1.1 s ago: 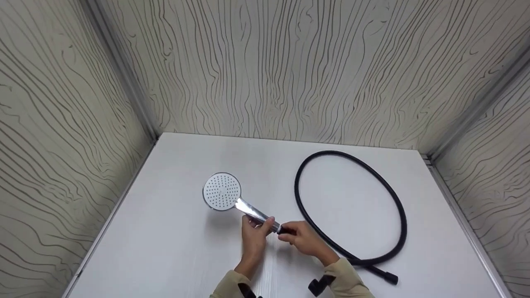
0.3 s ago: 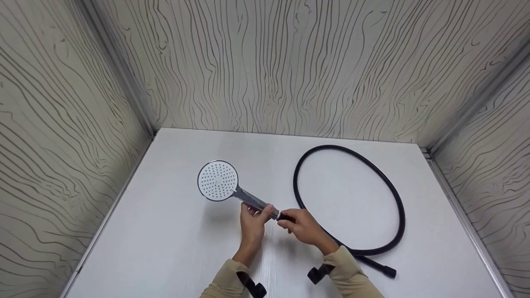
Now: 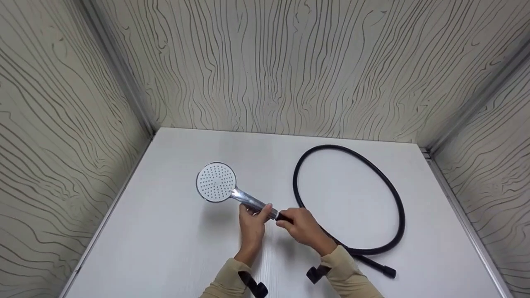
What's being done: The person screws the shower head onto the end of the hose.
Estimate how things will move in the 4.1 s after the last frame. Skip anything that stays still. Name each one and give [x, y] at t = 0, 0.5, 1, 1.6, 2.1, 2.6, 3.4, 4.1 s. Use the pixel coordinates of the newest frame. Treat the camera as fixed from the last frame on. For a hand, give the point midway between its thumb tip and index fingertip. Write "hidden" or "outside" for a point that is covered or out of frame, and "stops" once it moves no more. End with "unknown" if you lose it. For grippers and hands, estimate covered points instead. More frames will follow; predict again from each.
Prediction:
chrome shower head: [232, 191] [233, 191] [231, 201] [235, 203] [233, 207] stops
left hand: [270, 209] [272, 210] [267, 218] [269, 221] stops
right hand: [284, 231] [284, 232] [284, 236] [283, 240] stops

